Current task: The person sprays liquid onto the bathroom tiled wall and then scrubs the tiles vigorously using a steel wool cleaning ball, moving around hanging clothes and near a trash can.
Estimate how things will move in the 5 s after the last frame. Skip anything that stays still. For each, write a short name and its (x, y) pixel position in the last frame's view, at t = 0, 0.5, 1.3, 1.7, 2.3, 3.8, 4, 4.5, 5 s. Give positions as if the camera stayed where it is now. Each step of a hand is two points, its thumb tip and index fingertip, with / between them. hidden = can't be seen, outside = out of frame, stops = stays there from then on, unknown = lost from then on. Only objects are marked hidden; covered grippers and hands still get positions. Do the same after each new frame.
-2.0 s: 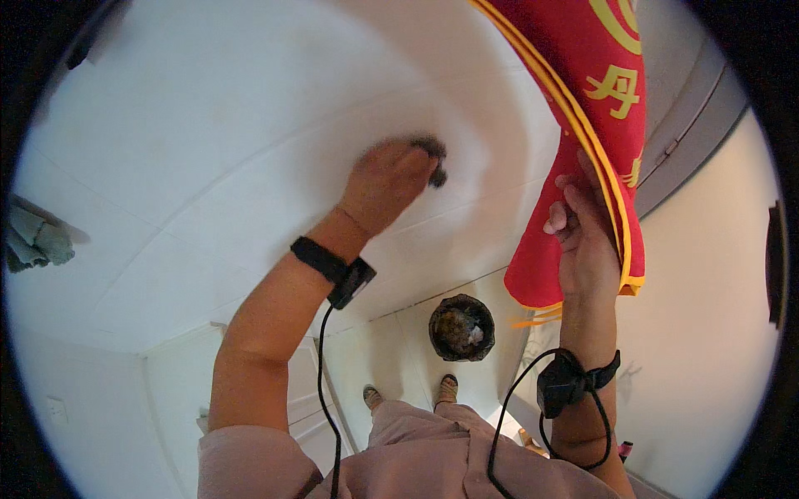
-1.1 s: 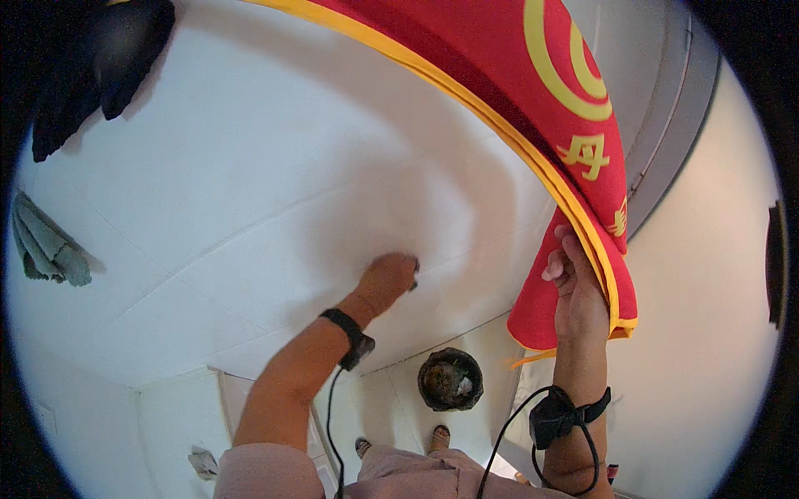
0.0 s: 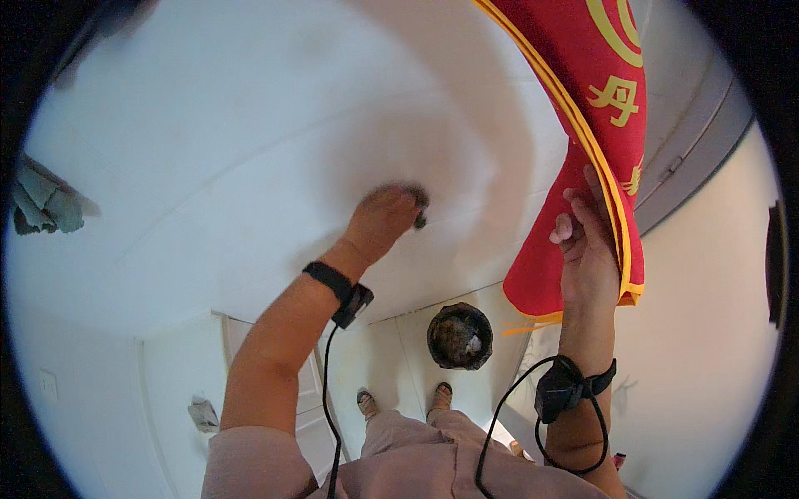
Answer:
steel wool cleaning ball: (417, 202) (438, 187) (209, 169) (484, 180) (278, 170) (99, 40) hidden (107, 26) outside
red apron with yellow trim: (602, 131) (602, 142) (610, 136) (622, 167) (616, 131) (549, 120) (595, 129) (601, 131) (586, 134)
left hand: (402, 219)/(409, 211) (430, 201)/(438, 194) (204, 198)/(209, 171) (488, 201)/(489, 186) (261, 194)/(272, 174) unknown
right hand: (576, 201)/(579, 172) (578, 211)/(582, 184) (580, 221)/(583, 198) (577, 222)/(578, 202) (572, 207)/(576, 187) (549, 193)/(547, 187) (573, 199)/(569, 192) (574, 197)/(569, 189) (582, 198)/(581, 191)

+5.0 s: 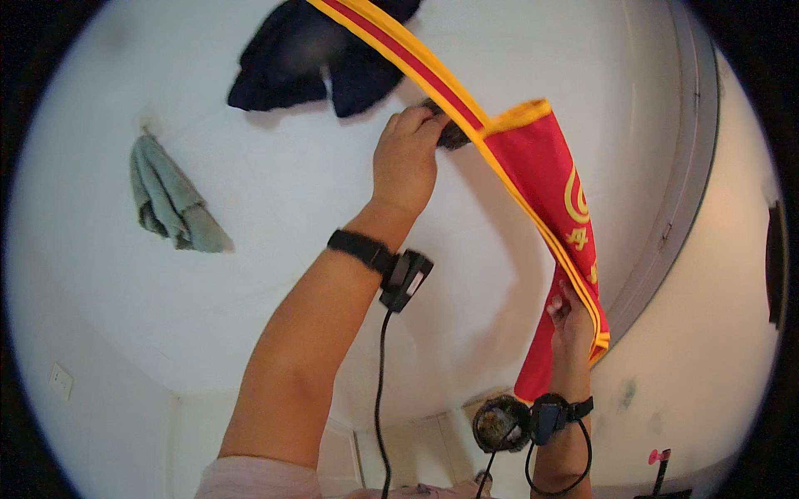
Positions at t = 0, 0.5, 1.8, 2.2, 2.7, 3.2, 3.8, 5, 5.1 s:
steel wool cleaning ball: (446, 127) (443, 255) (470, 319) (508, 307) (502, 285) (496, 260) (504, 286) (548, 294) (557, 288)
red apron with yellow trim: (564, 237) (572, 232) (556, 280) (602, 295) (577, 247) (558, 252) (589, 242) (606, 234) (616, 240)
left hand: (432, 136)/(440, 120) (424, 264)/(438, 255) (467, 346)/(472, 335) (450, 375)/(459, 374) (386, 383)/(390, 377) (377, 374)/(383, 364) (371, 368)/(373, 355) stops
right hand: (569, 285)/(568, 280) (569, 290)/(566, 284) (485, 332)/(476, 318) (511, 315)/(517, 302) (544, 305)/(549, 291) (505, 281)/(506, 266) (512, 289)/(511, 285) (552, 299)/(553, 292) (558, 300)/(560, 291)

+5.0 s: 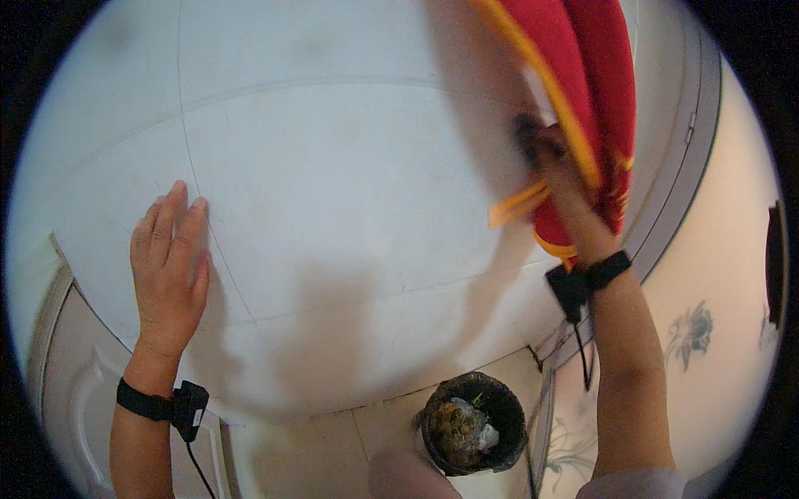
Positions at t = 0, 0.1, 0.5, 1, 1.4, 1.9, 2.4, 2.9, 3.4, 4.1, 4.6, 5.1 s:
steel wool cleaning ball: (527, 137) (539, 129) (531, 97) (510, 2) outside (177, 17) (143, 39) hidden (122, 267) (95, 231) (57, 180) (87, 204)
red apron with yellow trim: (587, 87) (597, 98) (572, 55) (560, 15) outside outside outside (199, 75) stops
left hand: (185, 256)/(199, 201) (183, 258)/(195, 203) (185, 254)/(197, 209) (198, 268)/(208, 222) (206, 270)/(208, 220) (189, 323)/(151, 286) (207, 352)/(175, 322) (223, 356)/(193, 326) (203, 338)/(174, 309) (177, 340)/(145, 318) (165, 347)/(127, 324) (158, 334)/(125, 313)
right hand: (536, 143)/(533, 135) (544, 147)/(543, 137) (542, 90)/(552, 89) (483, 2)/outside outside (206, 2)/outside (161, 25)/(165, 14) unknown

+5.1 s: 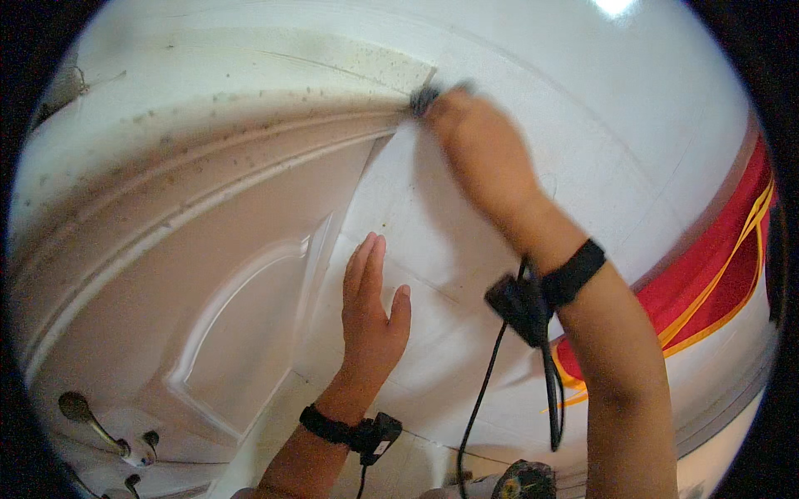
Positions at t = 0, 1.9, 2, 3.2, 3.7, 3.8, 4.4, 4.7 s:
steel wool cleaning ball: (432, 100) (479, 187) (489, 142) (698, 186) (676, 228) (595, 327) (643, 295) (620, 330)
red apron with yellow trim: (712, 274) (712, 274) (712, 274) (712, 274) (719, 373) (717, 370) (709, 373) (706, 357)
left hand: (403, 288)/(384, 239) (444, 197)/(479, 171) (463, 149)/(485, 124) (679, 183)/(686, 177) (656, 238)/(659, 236) (599, 314)/(598, 309) (630, 294)/(641, 299) (614, 332)/(622, 328)
right hand: (425, 165)/(421, 159) (537, 381)/(544, 350) (536, 382)/(543, 351) (591, 373)/(589, 331) (638, 388)/(641, 360) (642, 393)/(646, 366) (667, 413)/(670, 396) (645, 397)/(647, 369)

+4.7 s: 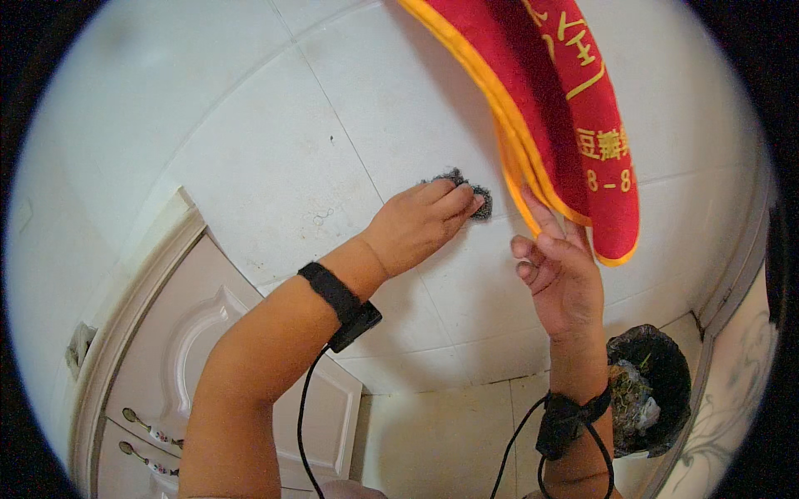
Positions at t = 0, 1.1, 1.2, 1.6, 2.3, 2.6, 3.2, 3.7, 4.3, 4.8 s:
steel wool cleaning ball: (467, 196) (370, 148) (346, 93) (411, 173) (355, 175) (321, 185) (248, 46) (269, 119) (262, 213) (259, 186)
red apron with yellow trim: (556, 106) (574, 119) stops
left hand: (456, 207)/(470, 191) (365, 189)/(376, 167) (355, 137)/(365, 107) (407, 217)/(432, 188) (354, 209)/(363, 185) (315, 212)/(319, 198) (253, 80)/(253, 62) (273, 152)/(276, 136) (264, 238)/(262, 226) (262, 218)/(264, 204)
right hand: (550, 238)/(539, 198) (495, 275)/(487, 229) (511, 274)/(502, 226) (509, 272)/(495, 224) (515, 280)/(499, 242) (516, 286)/(499, 244) (520, 291)/(513, 242) (522, 289)/(514, 241) (517, 298)/(503, 253) (507, 298)/(486, 260)

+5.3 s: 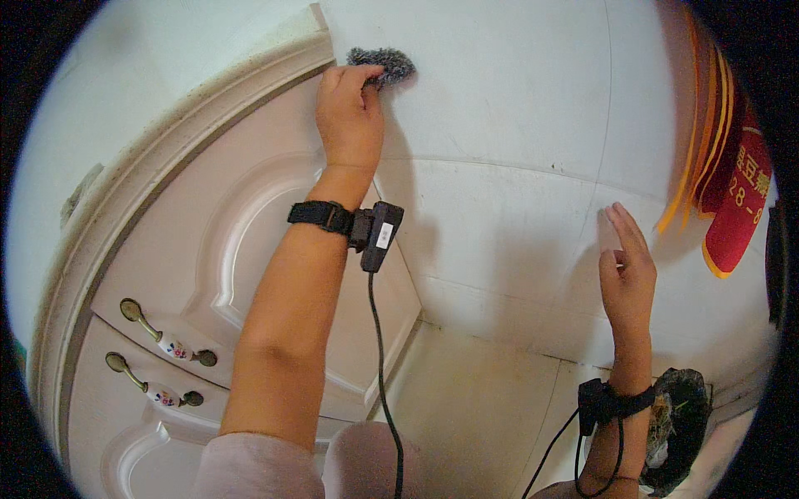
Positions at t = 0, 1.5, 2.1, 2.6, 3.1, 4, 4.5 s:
steel wool cleaning ball: (383, 67) (389, 100) (340, 67) (378, 36) (448, 117) (598, 239) (584, 248)
left hand: (367, 95)/(376, 80) (378, 132)/(385, 112) (373, 97)/(359, 75) (391, 75)/(397, 43) (466, 146)/(474, 127) (579, 245)/(586, 229) (505, 199)/(508, 184)
right hand: (613, 253)/(610, 211) (619, 255)/(614, 217) (614, 254)/(608, 215) (612, 256)/(607, 225) (612, 253)/(608, 231) (603, 262)/(612, 227) (585, 255)/(591, 251)

